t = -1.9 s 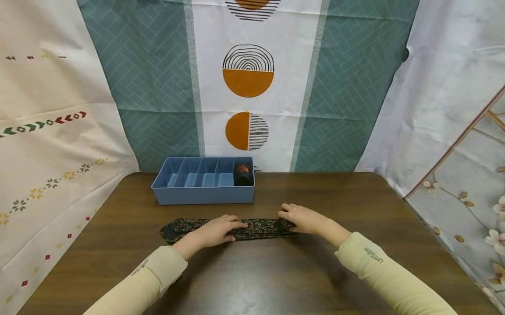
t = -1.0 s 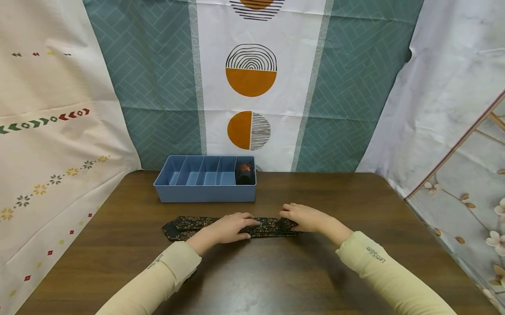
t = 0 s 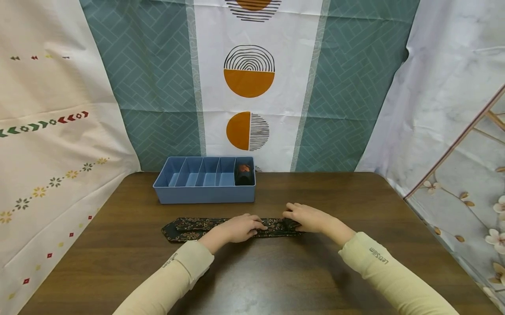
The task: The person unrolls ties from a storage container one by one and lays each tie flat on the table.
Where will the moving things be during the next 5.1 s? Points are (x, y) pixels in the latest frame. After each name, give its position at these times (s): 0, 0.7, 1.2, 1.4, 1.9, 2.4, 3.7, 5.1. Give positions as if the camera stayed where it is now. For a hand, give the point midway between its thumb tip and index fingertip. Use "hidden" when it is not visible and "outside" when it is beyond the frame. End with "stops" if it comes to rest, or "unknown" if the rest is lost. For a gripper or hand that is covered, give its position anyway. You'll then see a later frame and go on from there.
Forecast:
left hand: (259, 232) (259, 236) (259, 235) (259, 236) (259, 236) (255, 235) (253, 233) (270, 235)
right hand: (287, 226) (292, 225) (296, 227) (296, 225) (301, 228) (298, 229) (298, 228) (303, 228)

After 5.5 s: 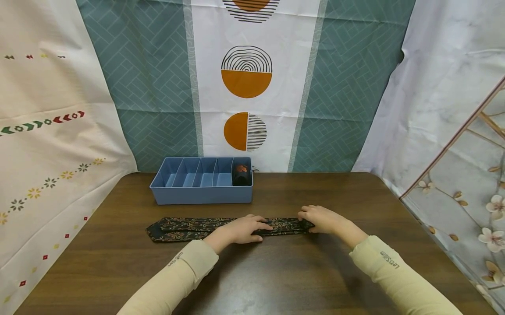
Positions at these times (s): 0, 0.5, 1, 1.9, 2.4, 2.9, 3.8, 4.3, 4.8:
dark floral patterned tie: (257, 227) (257, 227) (260, 227) (261, 226) (261, 226) (261, 226) (243, 225) stops
right hand: (303, 228) (304, 228) (309, 228) (313, 227) (315, 228) (318, 227) (319, 227) (320, 227) (323, 225)

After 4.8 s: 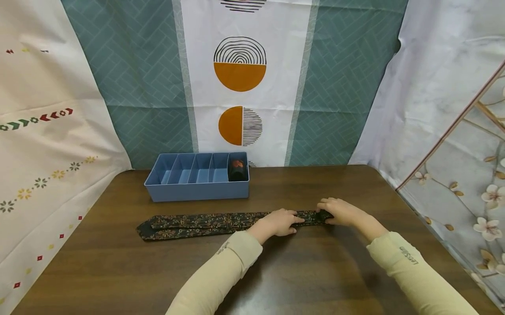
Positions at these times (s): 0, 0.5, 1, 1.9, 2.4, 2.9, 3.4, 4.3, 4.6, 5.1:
left hand: (299, 228) (300, 228) (299, 228) (299, 228) (300, 228) (300, 229) (300, 229) (299, 228) (300, 227) (328, 225)
right hand: (320, 219) (323, 219) (326, 221) (332, 219) (334, 219) (334, 222) (338, 220) (344, 218) stops

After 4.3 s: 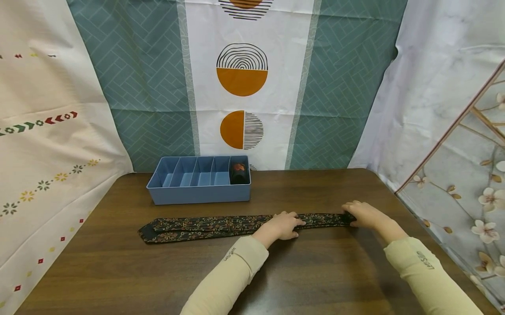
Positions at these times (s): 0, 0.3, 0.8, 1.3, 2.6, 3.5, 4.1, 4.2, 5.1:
dark floral patterned tie: (248, 225) (248, 222) (249, 223) (250, 224) (253, 223) (256, 224) (259, 223) (259, 224) (266, 223)
left hand: (301, 231) (301, 230) (329, 227) (336, 232) stops
right hand: (345, 220) (345, 221) (343, 219) (345, 221) (356, 219) (364, 219) (370, 216) stops

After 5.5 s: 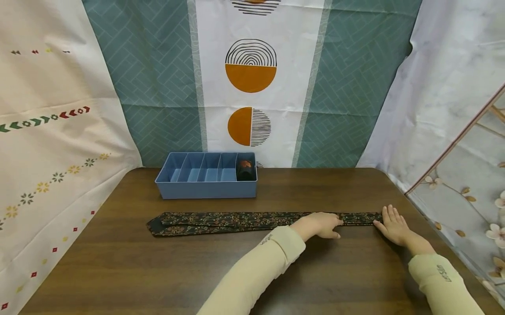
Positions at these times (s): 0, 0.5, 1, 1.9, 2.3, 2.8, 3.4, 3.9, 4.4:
left hand: (341, 233) (320, 236) (292, 221) (247, 206) (229, 200) (219, 181) (216, 167) (220, 162) (222, 168)
right hand: (378, 214) (376, 214) (376, 215) (342, 205) (324, 201) (297, 199) (279, 204) (269, 201) (259, 189)

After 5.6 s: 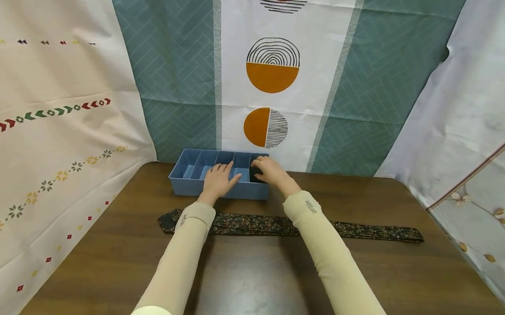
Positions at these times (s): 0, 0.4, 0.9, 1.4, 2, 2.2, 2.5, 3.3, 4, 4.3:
right hand: (250, 172) (250, 172) (250, 174) (251, 174) (252, 174) (253, 172) (254, 170) (255, 169) (258, 166) (263, 165)

